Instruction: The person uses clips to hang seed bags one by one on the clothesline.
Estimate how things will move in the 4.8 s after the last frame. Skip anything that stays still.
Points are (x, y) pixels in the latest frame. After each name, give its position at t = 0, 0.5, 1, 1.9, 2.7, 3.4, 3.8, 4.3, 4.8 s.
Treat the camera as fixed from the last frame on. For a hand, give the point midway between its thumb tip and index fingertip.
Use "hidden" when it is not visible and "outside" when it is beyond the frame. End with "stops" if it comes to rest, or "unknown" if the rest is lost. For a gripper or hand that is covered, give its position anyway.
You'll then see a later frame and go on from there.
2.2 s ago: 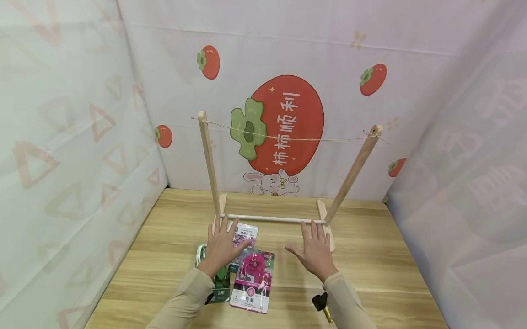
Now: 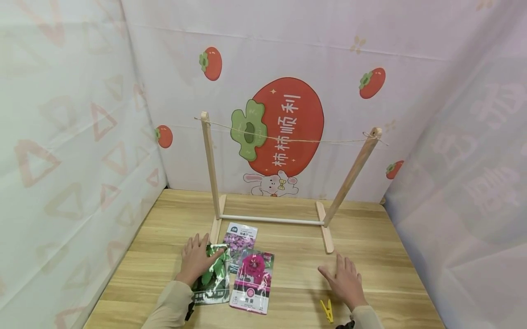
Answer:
blue clothespin: hidden hidden hidden hidden (340, 296) (345, 288) (343, 286) (344, 283) (345, 281)
left hand: (214, 244) (211, 247) (208, 251) (204, 257) (202, 260) (201, 260) (201, 260) (204, 261) (197, 258)
right hand: (331, 263) (339, 272) (344, 281) (337, 290) (347, 299) (349, 294) (345, 293) (343, 291) (343, 283)

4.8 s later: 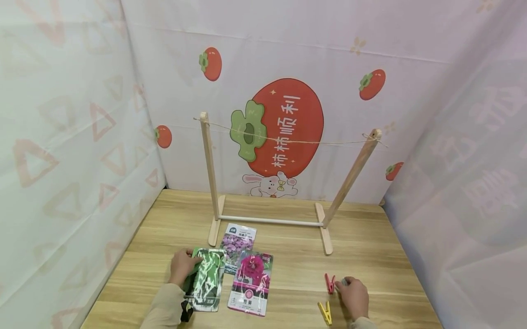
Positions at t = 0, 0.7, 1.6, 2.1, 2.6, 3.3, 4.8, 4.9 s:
green leaf seed bag: (204, 280) (204, 277) (207, 265) (208, 256) (210, 247) (213, 232) (224, 207) (226, 205)
blue clothespin: (344, 282) (344, 276) (341, 253) (335, 240) (333, 226) (333, 215) (336, 193) (338, 190)
left hand: (196, 259) (198, 252) (197, 241) (197, 233) (197, 224) (200, 209) (208, 185) (209, 183)
right hand: (342, 284) (341, 277) (339, 254) (335, 236) (334, 223) (334, 213) (340, 188) (342, 185)

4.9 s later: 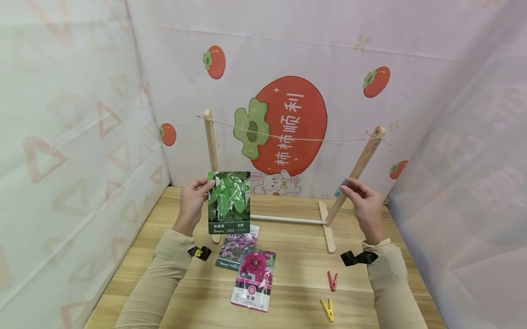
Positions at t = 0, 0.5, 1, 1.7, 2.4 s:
green leaf seed bag: (229, 202) (233, 195) (240, 185) (244, 175) (245, 169)
blue clothespin: (341, 188) (339, 178) (334, 166) (311, 143) (277, 124)
left hand: (212, 181) (216, 172) (222, 163) (228, 150) (230, 145)
right hand: (345, 183) (344, 172) (338, 159) (315, 134) (280, 111)

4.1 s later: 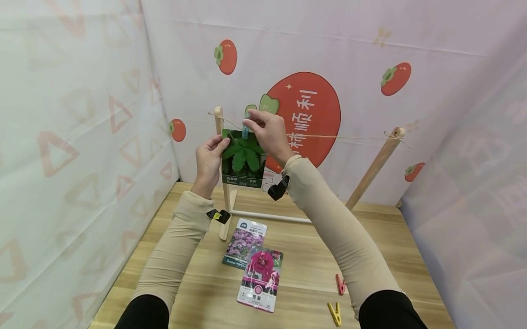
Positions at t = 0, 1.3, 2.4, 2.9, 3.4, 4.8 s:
left hand: (228, 136) (226, 143) (228, 156) (236, 166) (241, 174) (241, 199)
right hand: (243, 116) (269, 129) (297, 160) (298, 173) (301, 184) (321, 216)

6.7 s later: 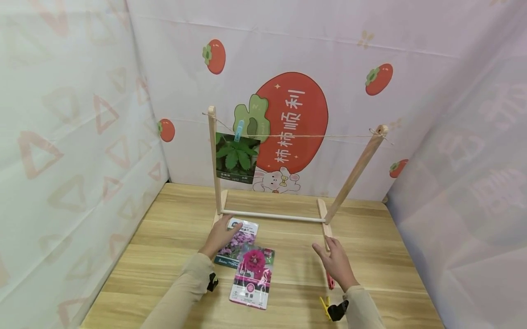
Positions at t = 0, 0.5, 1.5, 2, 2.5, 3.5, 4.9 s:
red clothespin: (330, 281) (330, 281) (329, 279) (327, 274) hidden hidden (336, 263)
left hand: (237, 220) (234, 228) (237, 242) (237, 248) (237, 241) (233, 234) (223, 223)
right hand: (320, 241) (325, 250) (329, 278) (329, 282) (329, 283) (329, 279) (331, 267)

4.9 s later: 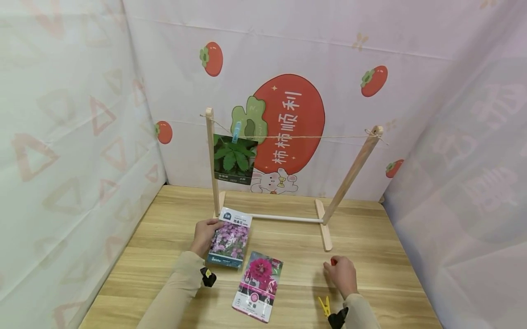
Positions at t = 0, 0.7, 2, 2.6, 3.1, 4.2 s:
purple flower seed bag: (229, 239) (228, 236) (233, 232) (235, 229) (236, 227) (242, 223)
red clothespin: (333, 262) (334, 257) (333, 243) (333, 236) (329, 226) (327, 217)
left hand: (221, 224) (219, 223) (223, 218) (225, 215) (224, 213) (230, 209)
right hand: (329, 267) (330, 256) (328, 243) (327, 235) (323, 226) (322, 216)

